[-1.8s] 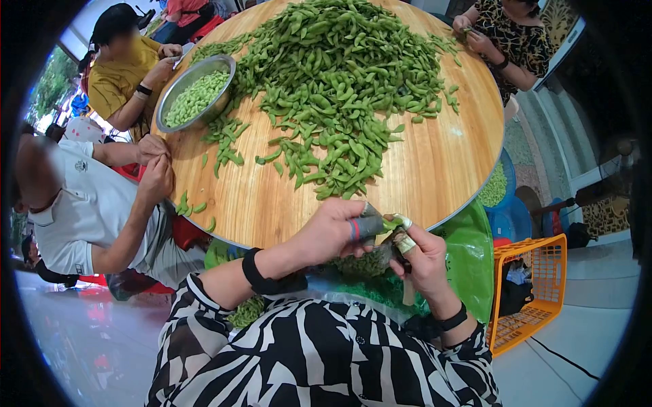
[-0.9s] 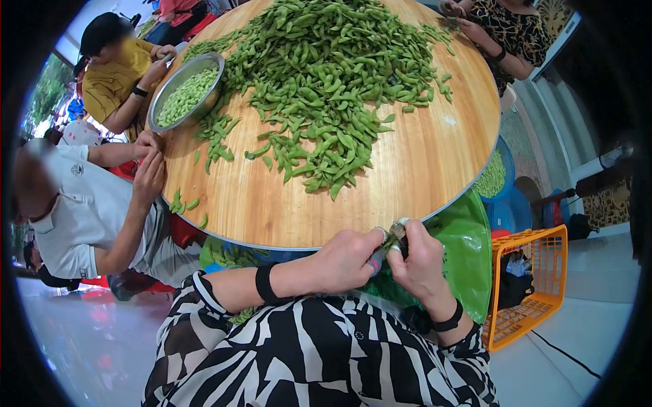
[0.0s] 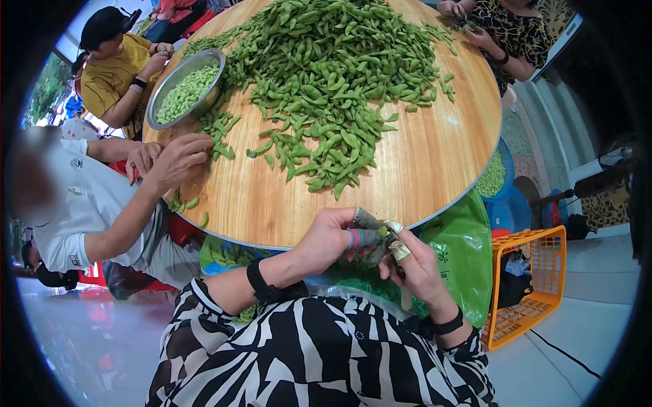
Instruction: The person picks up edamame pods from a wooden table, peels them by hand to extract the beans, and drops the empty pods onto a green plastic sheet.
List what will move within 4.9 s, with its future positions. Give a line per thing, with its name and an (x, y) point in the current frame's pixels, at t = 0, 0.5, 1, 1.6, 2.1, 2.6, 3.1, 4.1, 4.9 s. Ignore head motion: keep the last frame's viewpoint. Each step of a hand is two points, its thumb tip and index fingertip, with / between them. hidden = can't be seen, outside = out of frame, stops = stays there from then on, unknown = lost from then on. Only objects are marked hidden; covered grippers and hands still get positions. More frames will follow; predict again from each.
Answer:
small knife with pale handle: (401, 275) (398, 273) (401, 270) (401, 261) (399, 263) (399, 256) (398, 259) (400, 271) (397, 245)
green edamame pod: hidden hidden hidden hidden hidden hidden (385, 205) (380, 224) (379, 234)
left hand: (375, 233)/(380, 233) (375, 233)/(380, 225) (374, 227)/(381, 228) (315, 278)/(318, 270) (330, 149)/(326, 143) (324, 140)/(323, 132) (375, 207)/(382, 204) (366, 232)/(372, 222) (369, 235)/(372, 245)
right hand: (397, 245)/(382, 228) (388, 247)/(376, 224) (392, 254)/(381, 229) (387, 266)/(386, 253) (396, 240)/(380, 222) (399, 225)/(383, 205) (402, 224)/(384, 197) (393, 232)/(373, 216) (381, 248)/(385, 234)

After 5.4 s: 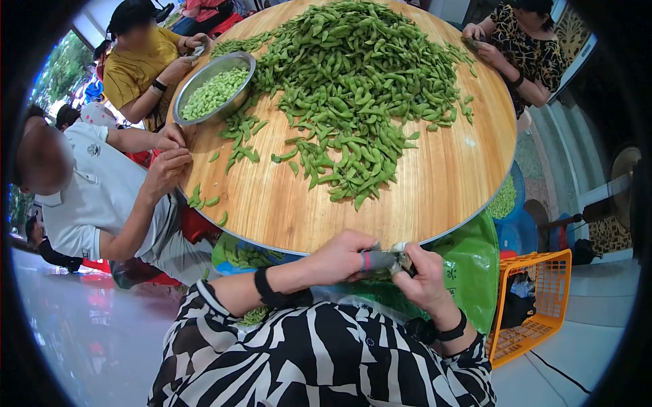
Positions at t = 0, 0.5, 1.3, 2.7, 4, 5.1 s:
small knife with pale handle: (407, 267) (404, 265) (410, 280) (413, 259) (414, 267) (413, 280)
left hand: (379, 259)/(371, 269) (309, 227)/(316, 217) (346, 171)/(346, 162) (344, 190)/(343, 180) (394, 220)/(401, 214) (399, 228)/(392, 232)
right hand: (396, 269)/(397, 255) (403, 264)/(398, 249) (410, 250)/(390, 238) (409, 229)/(395, 217) (417, 234)/(401, 215) (420, 244)/(399, 234)

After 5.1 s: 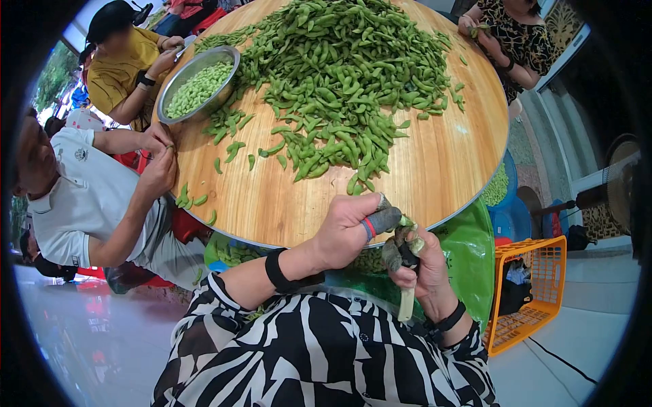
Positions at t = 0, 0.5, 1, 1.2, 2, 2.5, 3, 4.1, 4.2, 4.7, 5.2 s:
small knife with pale handle: (410, 273) (418, 268) (420, 266) (426, 267) (413, 271) (405, 268) (400, 267) (406, 270) (406, 271) (407, 274) (397, 274)
green edamame pod: (403, 221) (406, 232) (402, 249) (405, 258) hidden hidden hidden hidden hidden hidden hidden
green edamame pod: hidden (355, 200) (355, 200) (355, 200) (355, 200) (360, 195) (388, 215) (389, 224) (389, 225) (392, 224) (383, 222)
left hand: (393, 221)/(387, 225) (398, 240)/(400, 239) (389, 261)/(404, 254) (390, 269)/(409, 256) (338, 222)/(341, 208) (344, 203)/(349, 190) (377, 220)/(380, 199) (381, 223)/(378, 204) (380, 222)/(377, 205) (378, 225)/(382, 210) (365, 231)/(379, 213)
right hand: (415, 236)/(393, 226) (410, 243)/(409, 235) (408, 269)/(413, 259) (413, 271)/(419, 262) (413, 241)/(398, 232) (406, 234)/(389, 217) (403, 234)/(386, 211) (400, 240)/(386, 219) (401, 240)/(387, 221) (402, 237)/(384, 221) (389, 236)/(376, 233)

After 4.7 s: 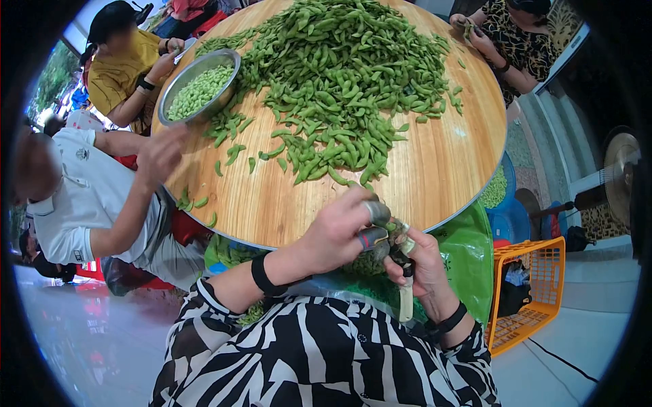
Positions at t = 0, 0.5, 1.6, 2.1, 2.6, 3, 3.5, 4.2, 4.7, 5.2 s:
small knife with pale handle: (406, 275) (397, 275) (405, 266) (402, 261) (393, 269) (402, 272) (399, 265) (395, 265) (403, 272) (399, 269)
green edamame pod: (391, 226) (382, 224) (379, 235) (379, 238) hidden hidden hidden hidden hidden hidden
green edamame pod: (337, 176) (337, 176) (337, 176) (337, 176) (337, 176) (339, 178) (384, 211) (380, 216) (387, 217) (387, 213)
left hand: (377, 227)/(381, 211) (365, 233)/(378, 215) (378, 245)/(383, 224) (371, 249)/(382, 223) (257, 279)/(259, 263) (332, 182)/(335, 173) (372, 221)/(372, 208) (373, 225)/(369, 205) (375, 228)/(377, 212) (376, 215)/(375, 205)
right hand: (401, 239)/(383, 223) (388, 237)/(376, 235) (395, 243)/(392, 235) (382, 253)/(386, 242) (384, 274)/(376, 262) (399, 241)/(381, 234) (400, 229)/(384, 211) stops

